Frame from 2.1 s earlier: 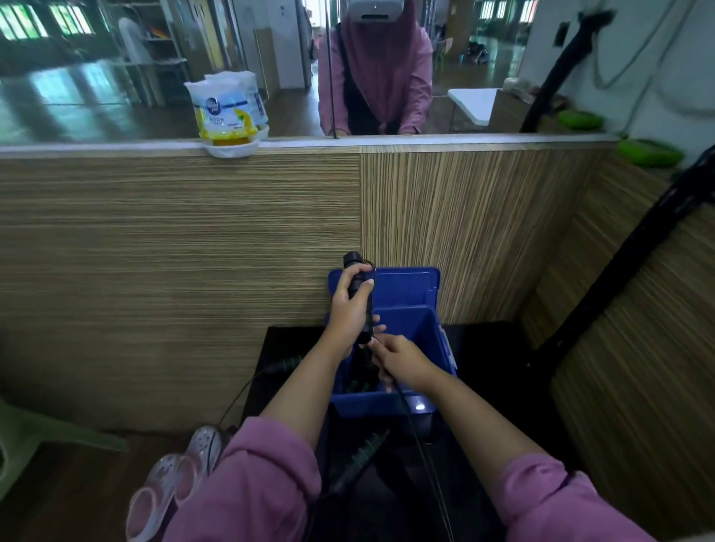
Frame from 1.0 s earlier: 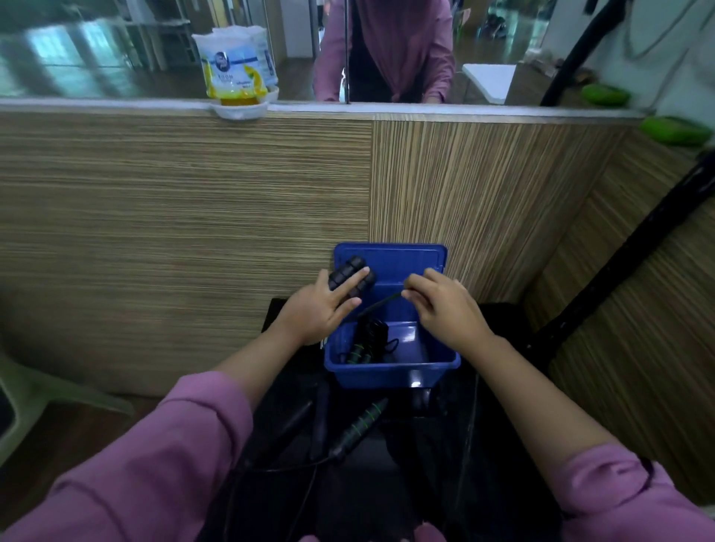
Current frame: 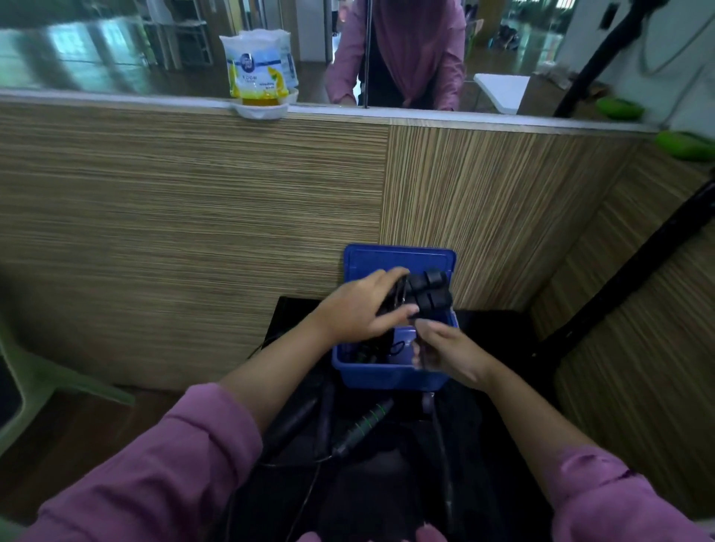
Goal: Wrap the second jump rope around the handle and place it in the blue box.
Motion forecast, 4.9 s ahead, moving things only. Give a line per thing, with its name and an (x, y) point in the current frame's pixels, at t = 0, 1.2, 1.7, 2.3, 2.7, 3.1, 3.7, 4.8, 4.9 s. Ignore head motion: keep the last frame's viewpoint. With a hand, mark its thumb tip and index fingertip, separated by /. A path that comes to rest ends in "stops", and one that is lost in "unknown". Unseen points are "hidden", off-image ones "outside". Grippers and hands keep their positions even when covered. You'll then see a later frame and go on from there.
jump rope with black handles: (413, 296) (348, 310) (396, 351) (344, 272) (308, 275) (369, 332) (395, 317) (358, 325) (368, 340)
left hand: (412, 307)/(404, 266) (342, 303)/(329, 284) (384, 345)/(386, 317) (327, 269)/(327, 256) (291, 272)/(285, 267) (356, 325)/(350, 313) (379, 310)/(384, 286) (345, 322)/(344, 307) (354, 331)/(356, 314)
right hand: (415, 326)/(402, 333) (388, 303)/(388, 302) (405, 305)/(404, 315) (363, 331)/(361, 335) (363, 329)/(368, 335) (388, 291)/(389, 297) (409, 306)/(400, 315) (395, 311)/(394, 315) (401, 307)/(398, 313)

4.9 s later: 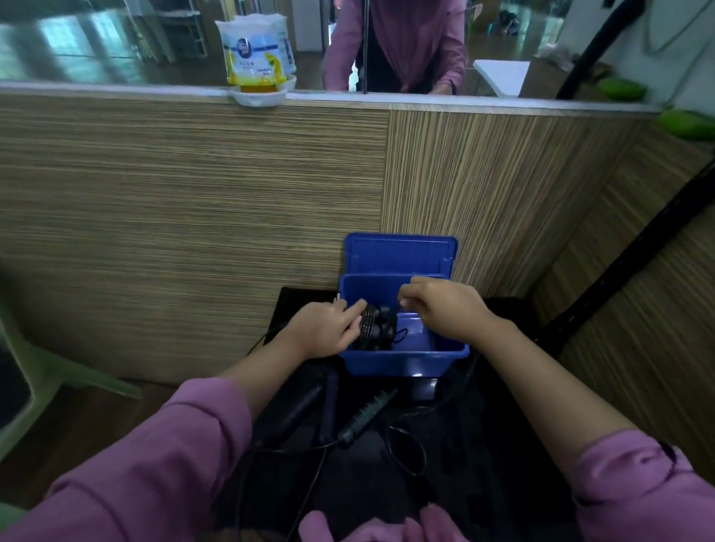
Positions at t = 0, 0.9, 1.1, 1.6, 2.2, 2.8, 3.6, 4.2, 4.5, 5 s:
jump rope with black handles: (371, 326) (396, 289) (379, 271) (326, 265) (381, 336) (401, 341) (367, 276) (375, 325) (395, 369) (433, 386)
left hand: (357, 318)/(359, 301) (382, 282)/(382, 258) (364, 266)/(358, 265) (313, 263)/(306, 260) (365, 326)/(357, 328) (396, 340)/(386, 319) (356, 272)/(347, 277) (368, 326)/(358, 320) (386, 363)/(378, 349) (423, 377)/(443, 352)
right hand: (404, 292)/(401, 299) (409, 308)/(399, 316) (387, 328)/(379, 317) (375, 337)/(372, 341) (384, 301)/(384, 312) (413, 314)/(419, 332) (390, 332)/(393, 348) (404, 310)/(390, 322) (400, 331)/(395, 336) (427, 344)/(430, 350)

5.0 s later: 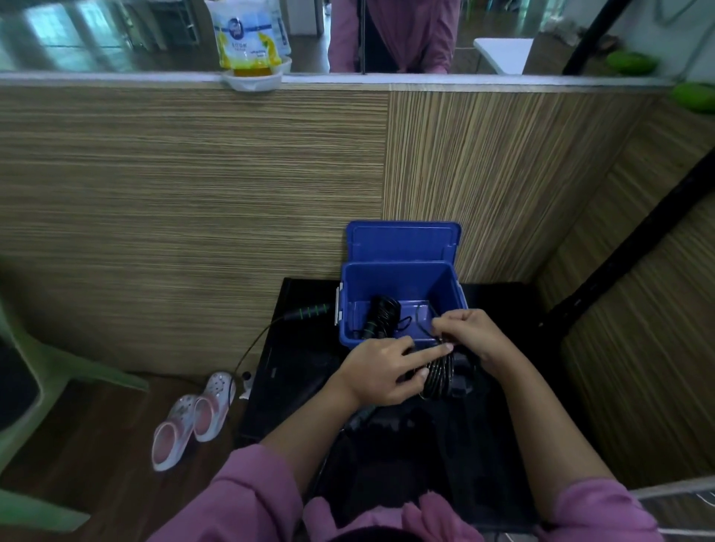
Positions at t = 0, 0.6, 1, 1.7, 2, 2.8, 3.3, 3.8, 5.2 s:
jump rope with black handles: (439, 373) (435, 385) (425, 387) (425, 371) (429, 374) (420, 347) (406, 333) (402, 318) (399, 319)
left hand: (429, 365)/(449, 339) (425, 375)/(437, 350) (413, 381)/(419, 353) (415, 371)/(410, 358) (427, 367)/(411, 359) (407, 353)/(405, 330) (398, 333)/(399, 318) (390, 309)/(393, 291) (383, 309)/(382, 297)
right hand: (432, 332)/(436, 337) (443, 337)/(441, 346) (440, 335)/(434, 329) (420, 314)/(430, 328) (424, 317)/(434, 328) (422, 324)/(429, 332) (423, 325)/(417, 332) (424, 314)/(417, 321) (421, 317)/(410, 318)

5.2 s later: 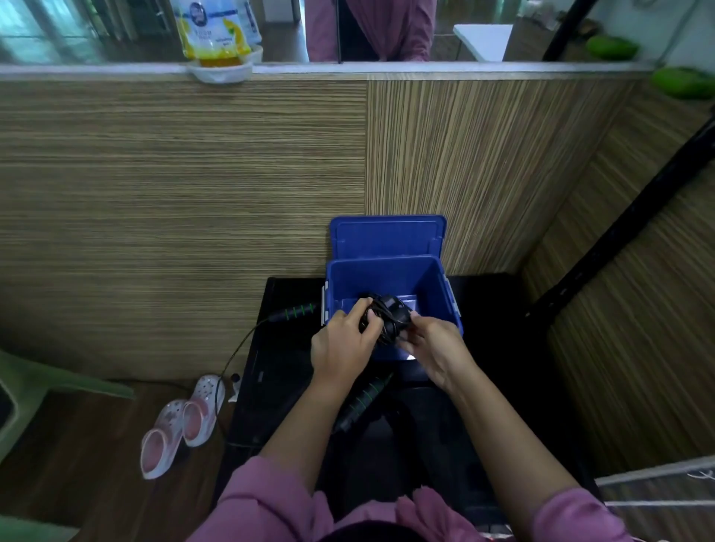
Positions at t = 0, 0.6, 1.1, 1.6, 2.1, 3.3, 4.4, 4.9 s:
jump rope with black handles: (387, 318) (378, 313) (395, 326) (398, 326) (407, 330) (409, 312) (412, 320) (416, 311)
coiled jump rope with green-striped handles: (368, 314) (368, 314) (368, 314) (368, 314) (368, 314) (368, 314) (368, 314) (381, 301)
left hand: (369, 309)/(368, 296) (368, 304)/(360, 313) (386, 305)/(378, 309) (383, 310)/(388, 290) (393, 308)/(393, 294) (432, 333)/(398, 306) (434, 349)/(396, 305) (386, 310)/(381, 289)
right hand: (409, 315)/(397, 317) (401, 318)/(393, 333) (408, 304)/(397, 305) (410, 301)/(395, 305) (400, 309)/(397, 307) (424, 295)/(411, 306) (410, 298)/(409, 303) (418, 281)/(418, 282)

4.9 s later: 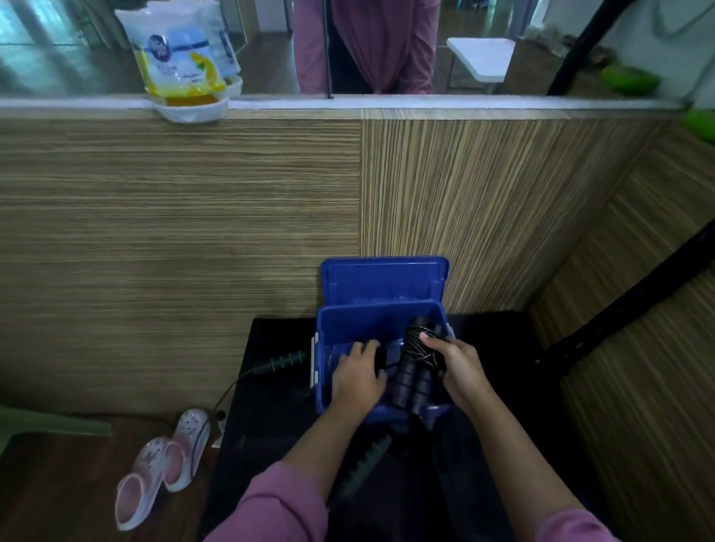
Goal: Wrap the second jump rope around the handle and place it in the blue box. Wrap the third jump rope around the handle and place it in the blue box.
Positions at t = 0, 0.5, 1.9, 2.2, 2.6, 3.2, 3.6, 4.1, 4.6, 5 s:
jump rope with black handles: (417, 363) (396, 371) (387, 354) (391, 365) stops
jump rope with green-striped handles: (363, 467) (363, 467) (363, 467) (363, 467) (363, 467) (371, 457) (372, 464) (276, 382) (267, 414) (281, 427)
coiled jump rope with green-striped handles: (378, 358) (348, 350) (347, 362) (348, 372) stops
left hand: (384, 367)/(377, 341) (367, 367)/(356, 343) (344, 380)/(329, 349) (317, 419)/(295, 394) (298, 471)/(282, 438) (282, 400)/(279, 367) (262, 387)/(277, 352) (243, 415)/(250, 380) (241, 468)/(239, 440) (256, 499)/(259, 466)
right hand: (419, 339)/(419, 337) (386, 344)/(401, 339) (350, 362)/(360, 343) (329, 413)/(337, 383) (348, 463)/(352, 441) (337, 468)/(357, 450) (338, 466)/(354, 455) (330, 475)/(341, 456) (292, 483)/(309, 446) (266, 486)/(285, 442)

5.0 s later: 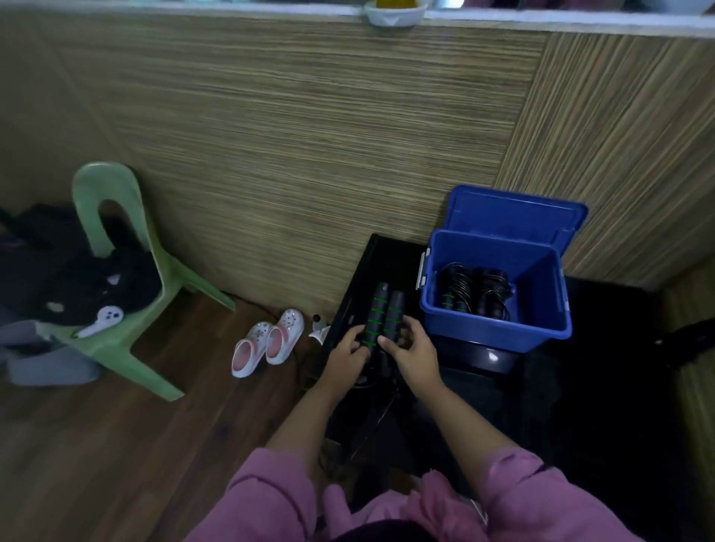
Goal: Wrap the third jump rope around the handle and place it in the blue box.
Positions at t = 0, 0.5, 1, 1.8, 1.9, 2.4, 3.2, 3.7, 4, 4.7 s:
jump rope with green-striped handles: (383, 318) (390, 305) (402, 303) (400, 337) (401, 336) (395, 316) (419, 262) (472, 257) (489, 248) (486, 211)
left hand: (365, 350)/(371, 329) (384, 334)/(377, 325) (389, 326)/(388, 329) (385, 349)/(405, 304) (390, 347)/(406, 302) (390, 327)/(369, 298) (426, 274)/(419, 244) (480, 274)/(492, 239) (493, 265)/(510, 252) (492, 184)/(495, 173)
right hand: (378, 340)/(395, 317) (392, 322)/(401, 309) (394, 329)/(399, 305) (397, 348)/(394, 327) (396, 346)/(396, 329) (397, 329)/(398, 314) (449, 273)/(439, 277) (522, 253)/(505, 262) (551, 245)/(537, 263) (493, 260)/(487, 290)

